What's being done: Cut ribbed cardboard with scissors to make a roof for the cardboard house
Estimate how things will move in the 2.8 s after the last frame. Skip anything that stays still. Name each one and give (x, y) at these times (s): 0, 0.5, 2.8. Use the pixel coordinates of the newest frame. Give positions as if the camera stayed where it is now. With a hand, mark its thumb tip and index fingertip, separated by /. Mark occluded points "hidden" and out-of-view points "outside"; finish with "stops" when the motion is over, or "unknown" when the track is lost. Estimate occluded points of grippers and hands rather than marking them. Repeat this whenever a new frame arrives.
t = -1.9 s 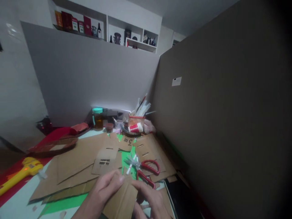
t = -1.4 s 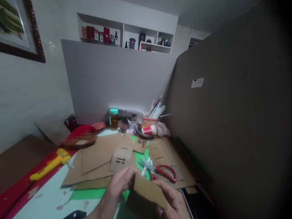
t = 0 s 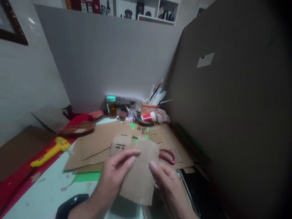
ribbed cardboard roof piece: (141, 171) (143, 158) (121, 149)
left hand: (133, 156)/(139, 154) (135, 158)/(141, 156) (128, 152)/(126, 147)
right hand: (151, 160)/(149, 177) (156, 155)/(152, 179) (127, 147)/(128, 149)

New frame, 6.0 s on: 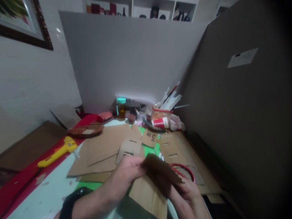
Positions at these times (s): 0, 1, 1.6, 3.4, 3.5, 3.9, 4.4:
ribbed cardboard roof piece: (153, 184) (153, 184) (149, 182) (159, 172) (157, 172) (156, 171) (156, 176)
left hand: (154, 166)/(165, 170) (145, 161)/(156, 167) (154, 164)/(155, 166) (152, 169)/(148, 171) (156, 172)/(151, 174) (152, 164)/(145, 158) unknown
right hand: (159, 178)/(149, 173) (163, 182)/(152, 172) (151, 194)/(147, 164) (170, 176)/(165, 170) (170, 178)/(164, 169) (179, 172)/(165, 164) (166, 175)/(178, 152)

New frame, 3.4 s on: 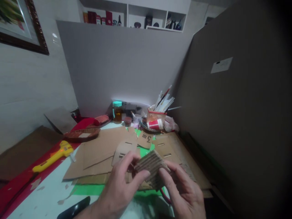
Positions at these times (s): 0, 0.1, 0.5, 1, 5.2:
ribbed cardboard roof piece: (151, 168) (149, 168) (148, 167) (148, 172) (135, 168)
left hand: (144, 166)/(141, 168) (148, 169)/(144, 171) (145, 161)/(139, 157) unknown
right hand: (161, 171)/(157, 167) (160, 173)/(156, 165) (167, 166)/(156, 161) (158, 171)/(168, 150) unknown

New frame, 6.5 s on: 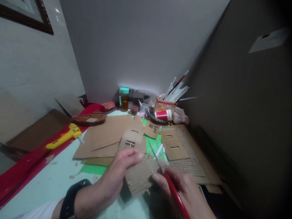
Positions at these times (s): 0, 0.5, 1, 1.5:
ribbed cardboard roof piece: (139, 177) (137, 156) (129, 186) (129, 201)
red-handled scissors: (168, 179) (177, 157) (175, 166) (175, 166)
ribbed cardboard offcut: (159, 162) (156, 173) stops
left hand: (142, 152)/(142, 155) (138, 143)/(134, 135) (133, 172)/(136, 170) (124, 186)/(133, 187)
right hand: (153, 173)/(160, 188) (177, 164)/(174, 162) (167, 173)/(160, 157) (145, 200)/(138, 197)

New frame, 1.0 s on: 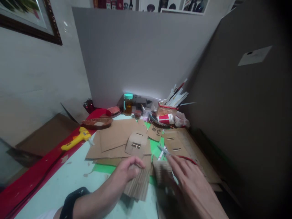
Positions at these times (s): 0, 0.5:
ribbed cardboard roof piece: (138, 181) (141, 191)
left hand: (142, 169)/(143, 167) (137, 177)/(143, 180)
right hand: (171, 171)/(164, 156) (154, 190)/(147, 188)

